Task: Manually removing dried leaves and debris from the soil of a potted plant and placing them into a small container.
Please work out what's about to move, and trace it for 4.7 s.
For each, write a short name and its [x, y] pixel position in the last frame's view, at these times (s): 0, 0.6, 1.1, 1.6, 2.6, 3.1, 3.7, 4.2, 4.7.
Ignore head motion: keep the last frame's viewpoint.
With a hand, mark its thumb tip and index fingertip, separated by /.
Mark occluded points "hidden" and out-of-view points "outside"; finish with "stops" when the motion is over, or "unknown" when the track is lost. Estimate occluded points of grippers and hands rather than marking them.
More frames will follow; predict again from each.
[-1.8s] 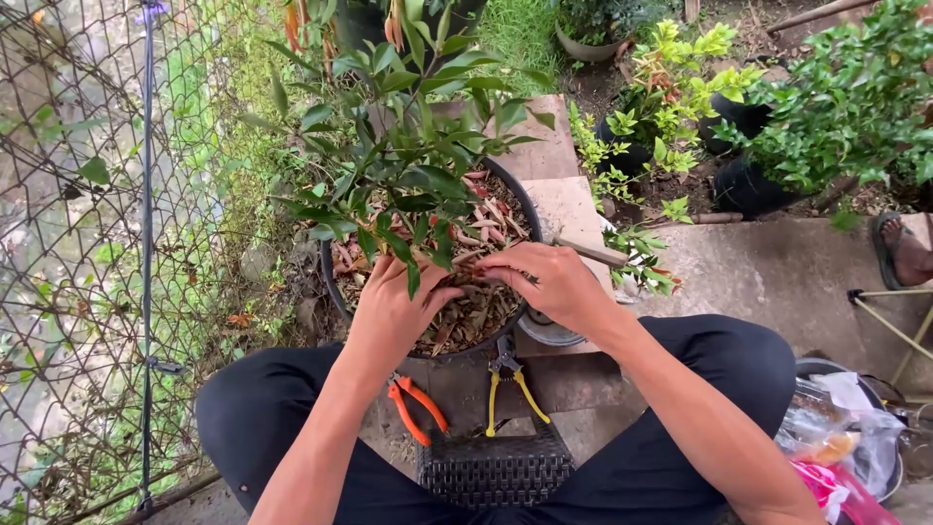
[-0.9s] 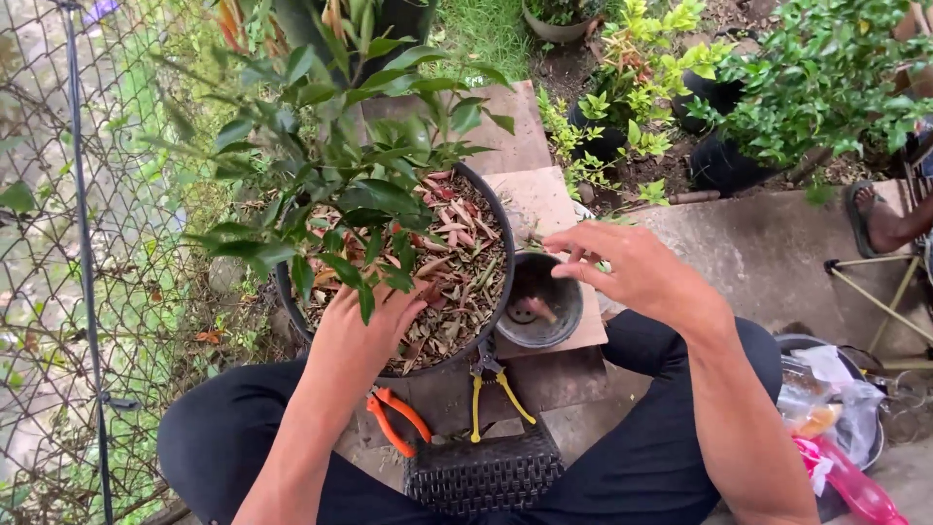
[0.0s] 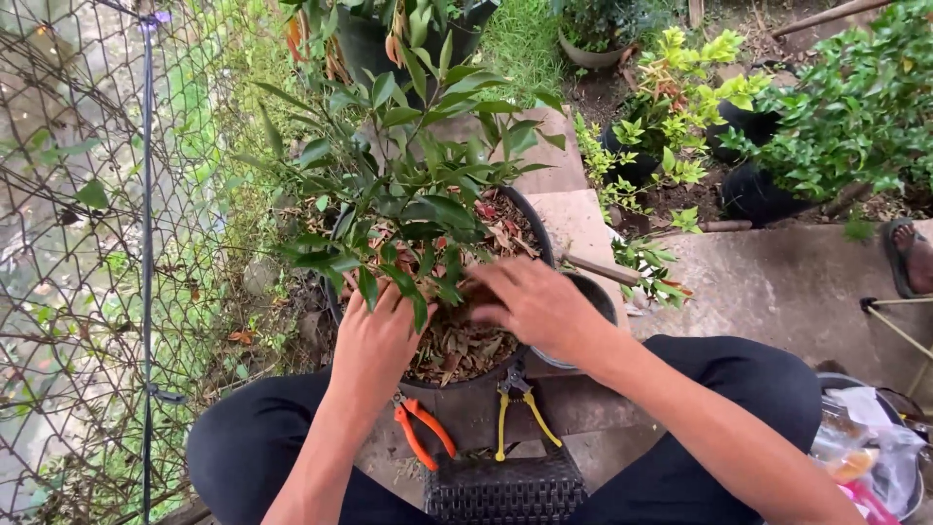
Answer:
tan dried leaves: hidden hidden hidden hidden [462, 316] [477, 288] [559, 270] [569, 329] hidden
left hand: [427, 312]/[412, 308] [432, 315]/[424, 306] [435, 311]/[426, 299] [431, 303]/[422, 302] [414, 307]/[415, 298] [453, 324]/[455, 306] [477, 343]/[484, 312] [478, 339]/[475, 304] [406, 311]/[390, 292]
right hand: [463, 313]/[467, 273] [486, 304]/[479, 297] [477, 321]/[484, 288] [481, 313]/[486, 301] [475, 320]/[470, 313] [504, 290]/[489, 273] [580, 277]/[569, 272] [553, 285]/[543, 265] [486, 263]/[481, 237]

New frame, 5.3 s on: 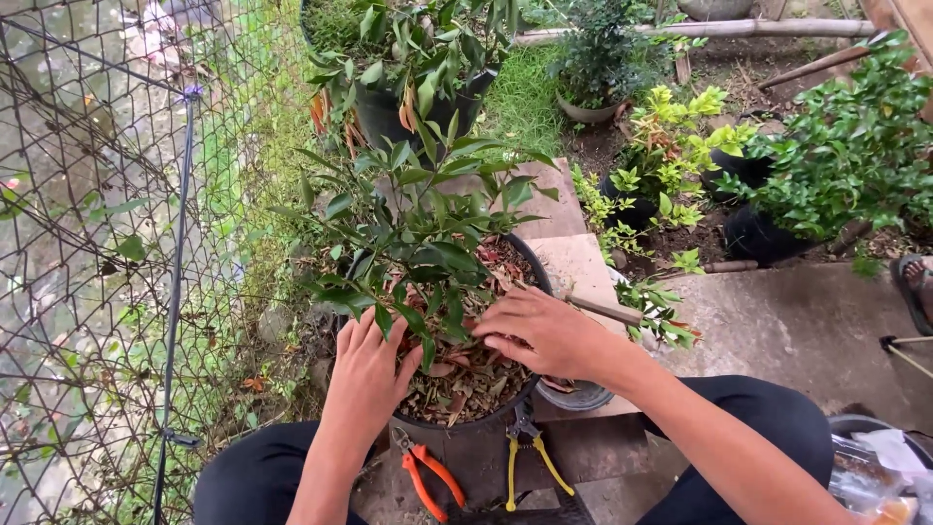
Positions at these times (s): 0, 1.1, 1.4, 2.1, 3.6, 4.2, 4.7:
left hand: [419, 350]/[401, 321] [439, 370]/[426, 356] [445, 377]/[423, 352] [441, 366]/[435, 345] [448, 364]/[424, 358] [448, 359]/[422, 357] [422, 350]/[422, 332]
right hand: [490, 346]/[475, 334] [485, 365]/[487, 324] [481, 361]/[472, 330] [502, 343]/[480, 329] [555, 318]/[546, 318] [503, 352]/[493, 310] [483, 336]/[480, 317]

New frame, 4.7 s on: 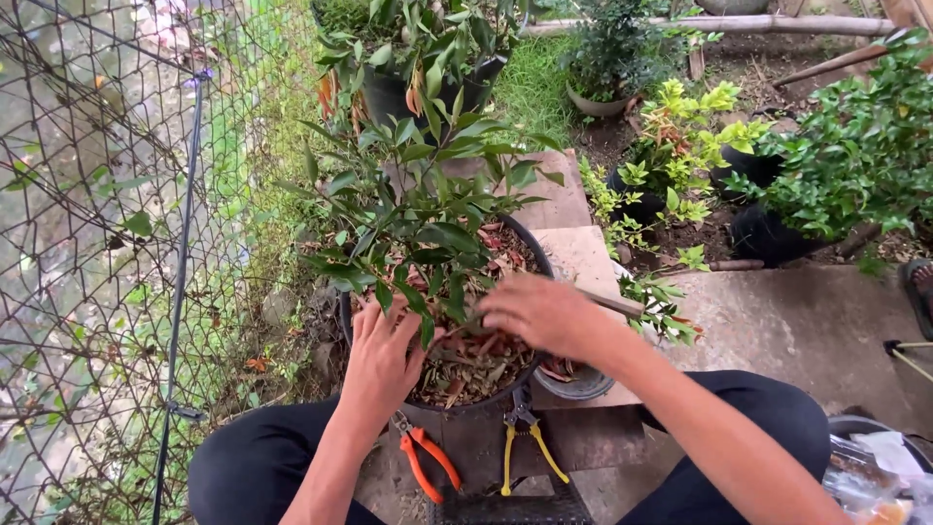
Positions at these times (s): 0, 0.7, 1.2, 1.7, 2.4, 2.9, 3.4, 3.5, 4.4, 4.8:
reddish-brown dried leaves: hidden hidden hidden hidden hidden hidden hidden [483, 311] [519, 310] [578, 350]
left hand: [423, 335]/[424, 317] [419, 324]/[410, 306] [453, 362]/[447, 329] [419, 347]/[402, 311] [431, 347]/[423, 334] [436, 345]/[436, 337] [437, 348]/[428, 335] [437, 348]/[430, 337] [460, 357]/[468, 335] [456, 369]/[432, 338]
right hand: [484, 323]/[482, 304] [486, 313]/[478, 297] [484, 340]/[470, 297] [469, 339]/[469, 318] [483, 328]/[482, 315] [487, 335]/[474, 319] [488, 326]/[483, 314] [489, 324]/[484, 307] [539, 309]/[528, 304] [576, 316]/[562, 290]

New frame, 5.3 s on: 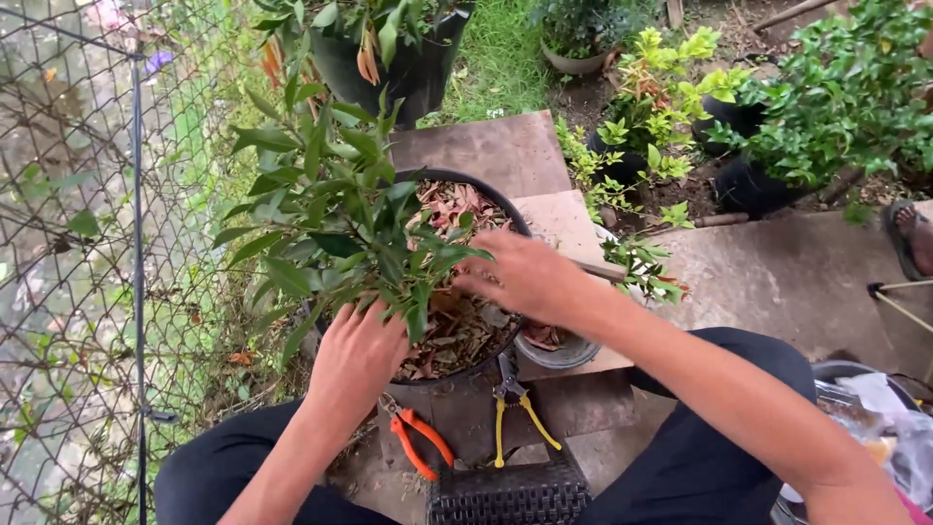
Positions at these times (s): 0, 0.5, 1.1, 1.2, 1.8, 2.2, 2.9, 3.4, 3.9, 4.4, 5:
left hand: [405, 328]/[400, 324] [383, 314]/[367, 302] [392, 319]/[378, 296] [385, 318]/[375, 296] [443, 328]/[417, 321] [413, 310]/[400, 307] [439, 336]/[412, 299] [403, 312]/[372, 301] [409, 319]/[389, 299] [381, 301]/[361, 277] [448, 362]/[434, 315]
right hand: [477, 291]/[475, 264] [452, 327]/[459, 271] [447, 340]/[442, 293] [455, 338]/[449, 295] [460, 307]/[459, 283] [462, 297]/[469, 275] [464, 293]/[446, 275] [453, 304]/[462, 290] [458, 294]/[453, 279] [461, 303]/[466, 296] [480, 299]/[470, 293]

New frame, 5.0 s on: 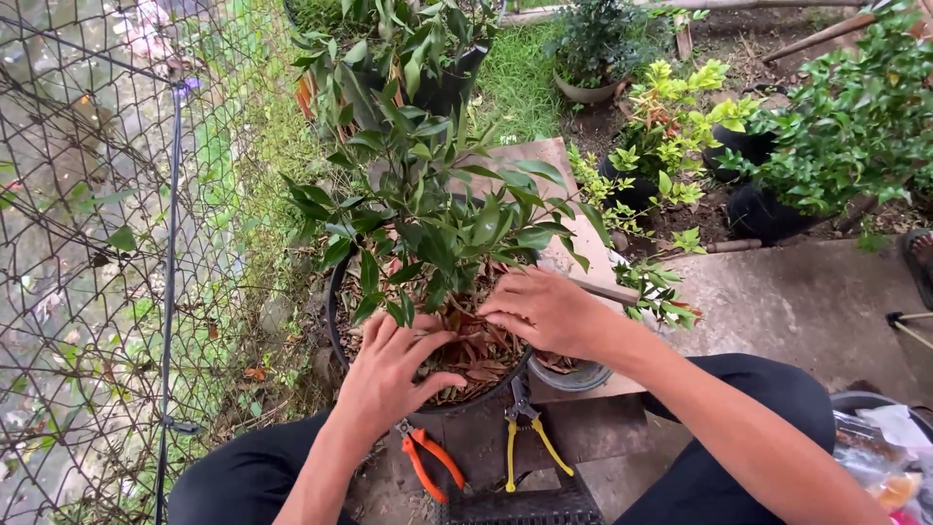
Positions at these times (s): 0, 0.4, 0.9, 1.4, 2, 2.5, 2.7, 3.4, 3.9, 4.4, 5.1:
thin dried leaf stalk: [466, 312] [560, 314] hidden hidden hidden hidden hidden hidden hidden hidden hidden
left hand: [462, 380]/[448, 333] [444, 366]/[428, 319] [466, 379]/[460, 330] [444, 379]/[433, 322] [444, 367]/[442, 332] [403, 332]/[398, 323] [434, 351]/[407, 330] [440, 356]/[402, 328] [428, 342]/[415, 334] [421, 341]/[416, 333] [456, 366]/[442, 324]
right hand: [494, 318]/[484, 312] [582, 322]/[573, 326] [512, 284]/[483, 249] [516, 290]/[486, 270] [482, 352]/[477, 307] [450, 362]/[448, 312] [467, 337]/[453, 315] [465, 334]/[465, 317] [469, 336]/[466, 309] [478, 323]/[477, 310] [481, 333]/[470, 323]

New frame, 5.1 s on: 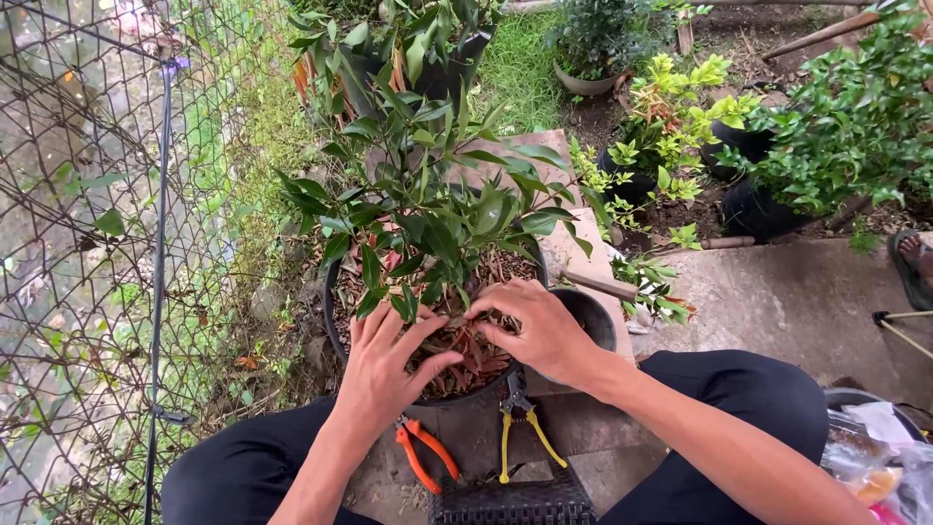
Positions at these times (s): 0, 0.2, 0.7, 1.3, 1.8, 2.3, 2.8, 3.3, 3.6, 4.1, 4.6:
pinkish-brown dried leaf: [458, 324] [463, 352] [459, 341] [482, 315] hidden hidden hidden hidden hidden hidden hidden
red and orange dried leaves: hidden hidden hidden hidden hidden hidden hidden hidden [466, 313] [483, 305] [507, 303]
left hand: [455, 361]/[441, 317] [454, 349]/[448, 325] [460, 352]/[449, 320] [443, 338]/[439, 328] [455, 369]/[439, 317] [454, 371]/[430, 306] [421, 328]/[399, 328] [436, 342]/[422, 312] [448, 350]/[457, 335] [456, 352]/[443, 326] [442, 353]/[424, 325]
right hand: [480, 327]/[469, 317] [468, 338]/[467, 329] [468, 338]/[460, 325] [485, 312]/[475, 303] [530, 298]/[530, 270] [479, 309]/[489, 265] [473, 353]/[467, 316] [477, 334]/[454, 311] [483, 315]/[467, 302] [504, 305]/[484, 293] [528, 295]/[510, 283]

